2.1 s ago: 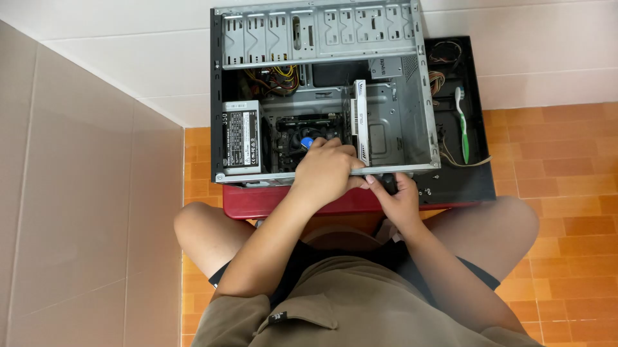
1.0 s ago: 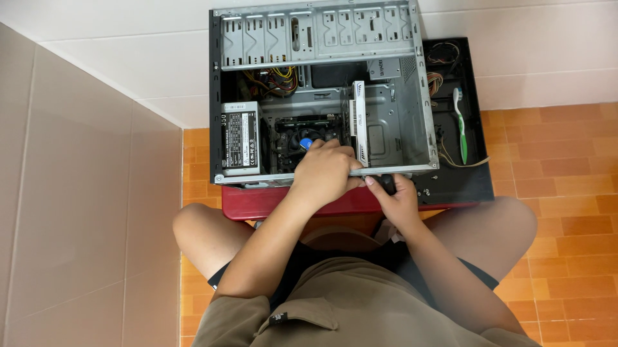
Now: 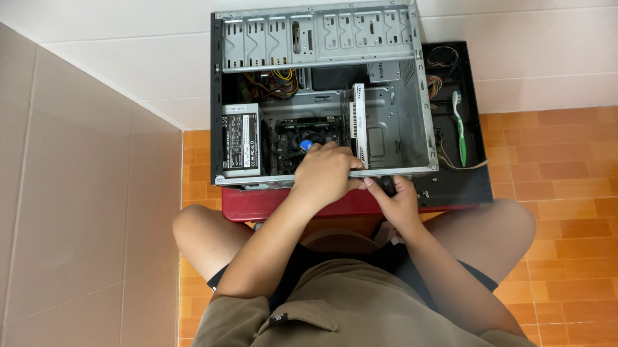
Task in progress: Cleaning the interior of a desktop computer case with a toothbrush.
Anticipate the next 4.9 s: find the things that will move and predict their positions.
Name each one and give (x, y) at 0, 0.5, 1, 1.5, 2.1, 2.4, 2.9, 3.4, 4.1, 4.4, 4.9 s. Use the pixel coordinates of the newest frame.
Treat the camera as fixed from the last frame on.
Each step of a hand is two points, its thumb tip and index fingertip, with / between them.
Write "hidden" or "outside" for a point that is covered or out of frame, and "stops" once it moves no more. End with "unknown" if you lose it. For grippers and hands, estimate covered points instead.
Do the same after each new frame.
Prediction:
right hand: (368, 181)/(370, 175) (370, 181)/(370, 175) (371, 183)/(370, 177) (373, 189)/(372, 179) (372, 191)/(372, 182) (375, 190)/(373, 182) (381, 187)/(374, 183) stops

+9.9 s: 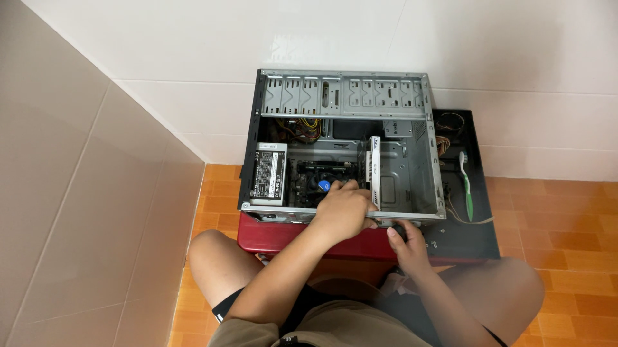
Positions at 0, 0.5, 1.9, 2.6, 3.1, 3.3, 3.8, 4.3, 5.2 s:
black-handled screwdriver: (399, 230) (398, 230) (433, 249) (463, 222) (456, 221) (457, 219) (475, 200) (451, 165) (452, 164)
right hand: (389, 230)/(385, 220) (390, 230)/(386, 221) (415, 258)/(406, 239) (452, 223)/(462, 213) (448, 222)/(456, 212) (449, 222)/(458, 210) (466, 206)/(480, 196) (442, 178)/(443, 177) (448, 176)/(460, 175)

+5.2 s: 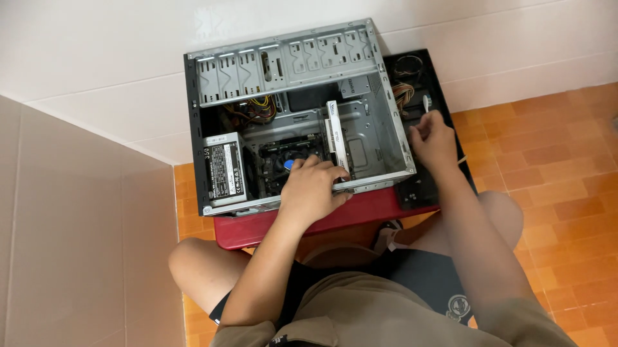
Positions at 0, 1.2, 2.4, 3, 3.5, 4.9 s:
green and white toothbrush: (427, 104) (427, 104) (437, 131) (455, 100) outside (310, 26)
left hand: (347, 199)/(344, 181) (348, 198)/(344, 179) (352, 204)/(345, 181) (339, 178)/(328, 149) (234, 38)/(229, 44) (237, 46)/(232, 43)
right hand: (412, 128)/(423, 124) (408, 189)/(408, 179) (440, 138)/(443, 128) (450, 109)/(449, 106) outside (333, 3)/(328, 23)

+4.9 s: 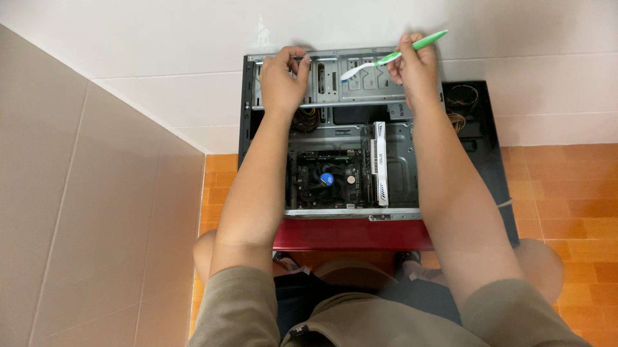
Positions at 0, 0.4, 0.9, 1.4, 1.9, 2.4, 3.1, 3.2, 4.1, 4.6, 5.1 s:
green and white toothbrush: (394, 56) (389, 53) (401, 48) (417, 44) (401, 49) (429, 64) (443, 64) (445, 64) (477, 50) (471, 47) (470, 48)
right hand: (406, 32)/(396, 51) (397, 37)/(392, 50) (417, 29)/(410, 39) (453, 22)/(432, 36) (411, 35)/(410, 42) (458, 27)/(446, 44) (483, 31)/(461, 50) (484, 28)/(462, 46) (514, 42)/(514, 36) (511, 31)/(496, 17) (508, 29)/(491, 28)

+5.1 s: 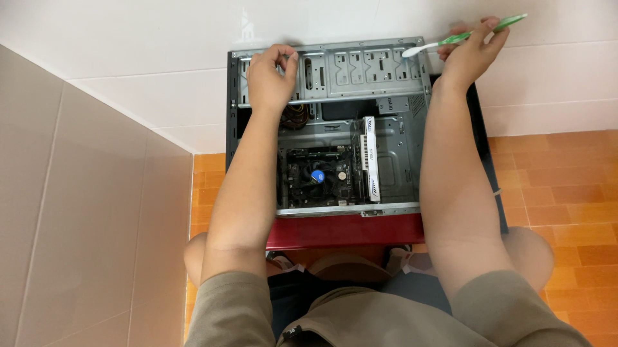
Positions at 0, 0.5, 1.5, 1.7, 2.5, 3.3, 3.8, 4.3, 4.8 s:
green and white toothbrush: (461, 38) (457, 37) (435, 49) (428, 41) (386, 58) (333, 77) (340, 59) (341, 54) (334, 56)
left hand: (295, 56)/(293, 56) (295, 56)/(293, 57) (296, 56)/(294, 57) (296, 57)/(294, 57) (296, 56)/(294, 55) (229, 42)/(226, 40) (244, 52)/(238, 48) stops
right hand: (498, 18)/(480, 17) (494, 15)/(475, 18) (466, 12)/(450, 22) (455, 12)/(442, 18) (398, 26)/(393, 43) (338, 59)/(335, 72) (359, 41)/(348, 53) (364, 40)/(352, 50) (351, 45)/(339, 57)

